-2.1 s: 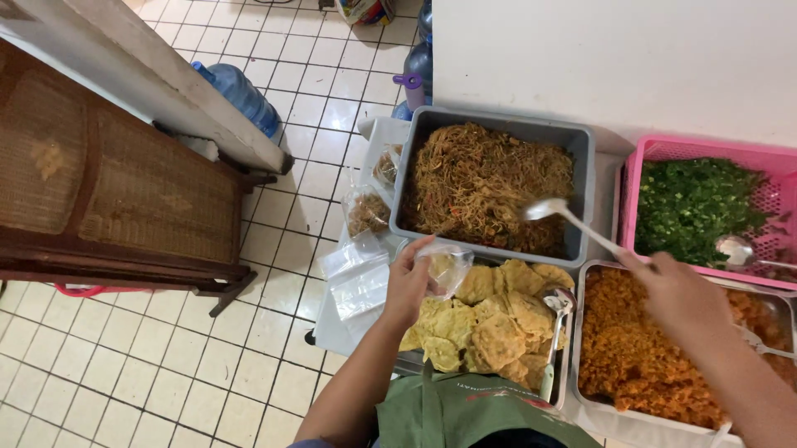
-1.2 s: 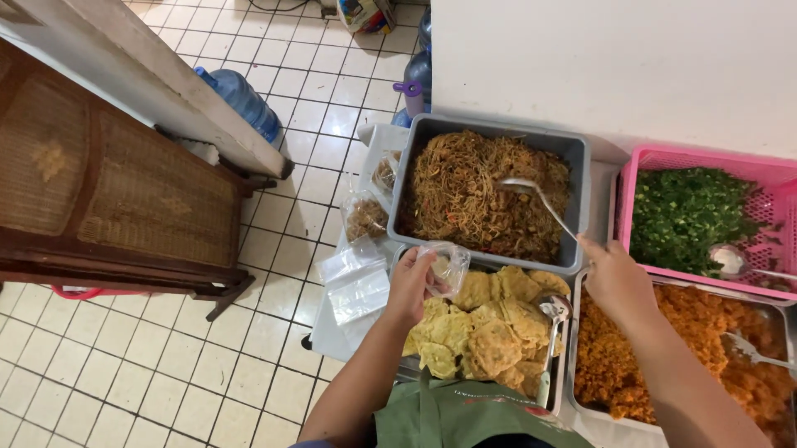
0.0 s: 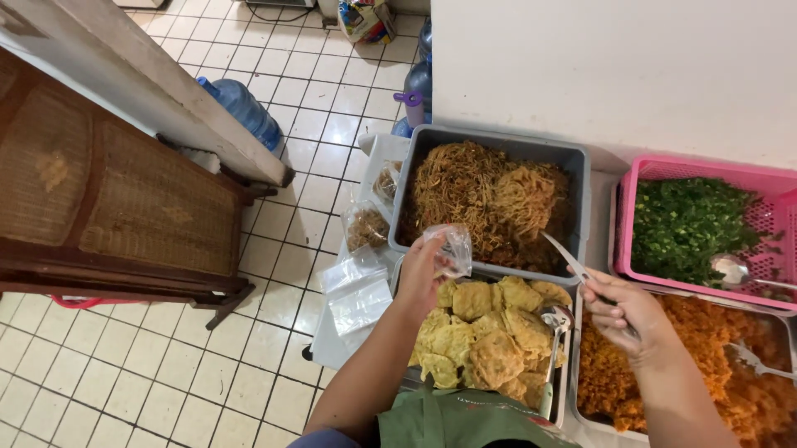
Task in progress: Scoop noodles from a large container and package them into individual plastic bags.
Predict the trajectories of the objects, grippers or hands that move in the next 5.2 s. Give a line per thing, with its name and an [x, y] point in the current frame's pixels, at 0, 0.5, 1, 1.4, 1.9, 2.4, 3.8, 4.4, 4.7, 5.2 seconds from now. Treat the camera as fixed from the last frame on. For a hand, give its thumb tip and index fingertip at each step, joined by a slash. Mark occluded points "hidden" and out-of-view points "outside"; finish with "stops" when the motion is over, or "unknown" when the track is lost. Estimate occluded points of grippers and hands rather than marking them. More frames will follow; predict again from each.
long-handled metal ladle: [553, 241] [559, 241] [533, 246] [553, 237] [543, 243] [555, 234] [527, 256] [548, 265] [548, 267] [530, 267]
small clear plastic bag: [451, 250] [464, 229] [493, 208] [501, 209] [501, 201] [499, 203] [453, 182] [463, 188] [467, 186] [468, 179]
left hand: [441, 237]/[445, 234] [457, 213]/[459, 212] [464, 180]/[490, 184] [463, 179]/[491, 184] [468, 175]/[489, 181] [461, 177]/[491, 182] [436, 168]/[441, 164] [436, 166]/[447, 164] [451, 163]/[449, 164] [451, 153]/[452, 152]
right hand: [590, 284]/[571, 272] [601, 293]/[580, 272] [551, 315]/[548, 282] [569, 316]/[573, 279] [565, 319]/[566, 282] [575, 318]/[579, 280] [593, 331]/[574, 299] [603, 311]/[584, 303] [596, 309]/[576, 302] [576, 305]/[559, 286]

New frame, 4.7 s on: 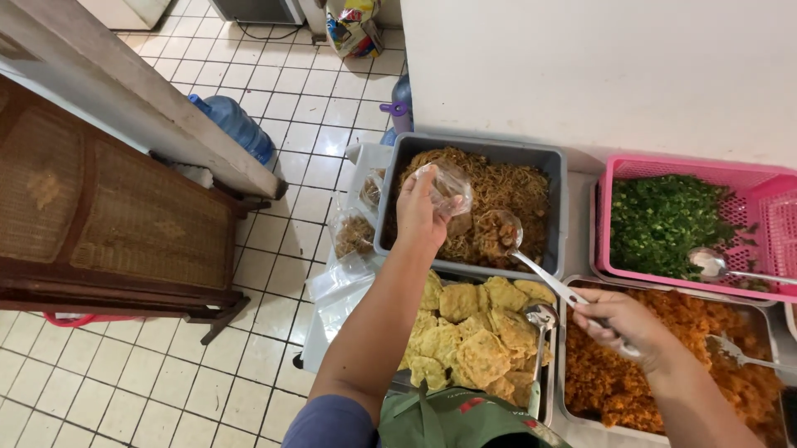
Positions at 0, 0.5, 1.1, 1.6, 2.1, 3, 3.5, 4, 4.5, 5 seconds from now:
long-handled metal ladle: [533, 266] [516, 267] [568, 224] [531, 223] [552, 210] [547, 254] [557, 226] [533, 214] [533, 217] [550, 211]
small clear plastic bag: [448, 190] [449, 183] [463, 182] [488, 190] [476, 177] [460, 182] [469, 191] [485, 186] [485, 190] [475, 190]
left hand: [432, 169]/[430, 169] [431, 159]/[433, 158] [444, 159]/[447, 158] [452, 159]/[476, 168] [448, 158]/[456, 160] [430, 158]/[440, 165] [440, 168]/[451, 174] [452, 173]/[464, 172] [450, 176]/[464, 171] [446, 171]/[455, 169]
right hand: [580, 305]/[562, 300] [562, 302]/[545, 285] [625, 284]/[602, 276] [558, 298]/[558, 264] [568, 274]/[563, 249] [566, 300]/[554, 291] [586, 288]/[569, 266] [551, 289]/[543, 264] [553, 287]/[544, 261] [572, 258]/[557, 244]

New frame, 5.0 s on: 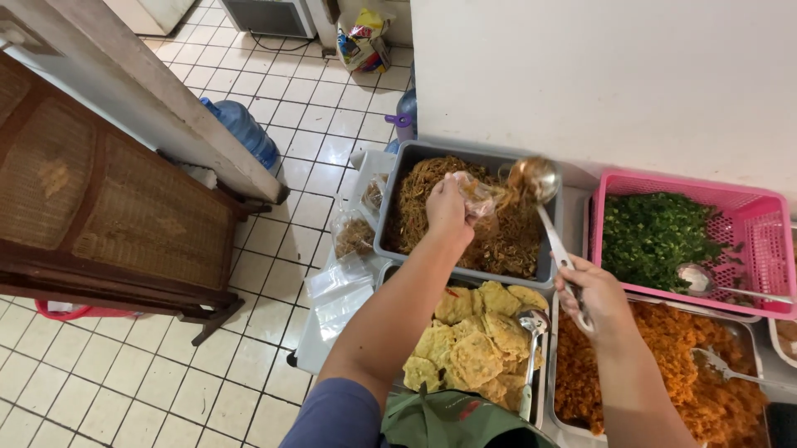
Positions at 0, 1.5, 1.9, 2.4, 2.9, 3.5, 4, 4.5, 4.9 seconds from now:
long-handled metal ladle: [545, 220] [531, 261] stops
small clear plastic bag: [474, 197] [499, 193] [491, 179] [517, 180] [483, 214] [532, 226] [490, 345] [328, 369] outside
left hand: [447, 177]/[456, 177] [479, 143]/[492, 130] [482, 142]/[493, 121] [493, 141]/[494, 138] [525, 183]/[531, 185] [579, 222]/[564, 213] [499, 305]/[507, 299] [325, 346]/[296, 322] [237, 421]/[212, 393]
right hand: [566, 266]/[551, 253] [541, 153]/[535, 149] [530, 160]/[527, 141] [539, 125]/[537, 128] [504, 157]/[507, 140] [588, 228]/[584, 241] [524, 279]/[524, 286] [317, 390]/[317, 380] [233, 440]/[231, 434]

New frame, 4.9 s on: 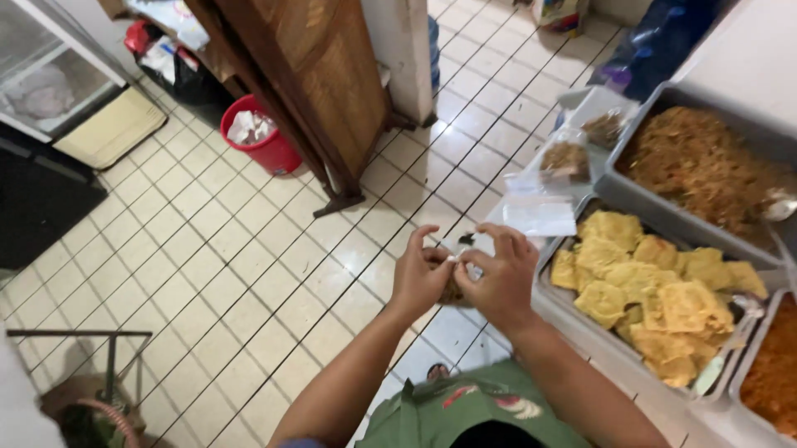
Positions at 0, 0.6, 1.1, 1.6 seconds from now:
small clear plastic bag: [453, 281] [433, 239] [495, 184] [528, 163]
left hand: [451, 259]/[435, 228] [444, 222]/[441, 209] [494, 176]/[503, 174] [531, 156]/[538, 159]
right hand: [461, 266]/[465, 260] [449, 231]/[453, 224] [506, 166]/[511, 171] [553, 147]/[544, 153]

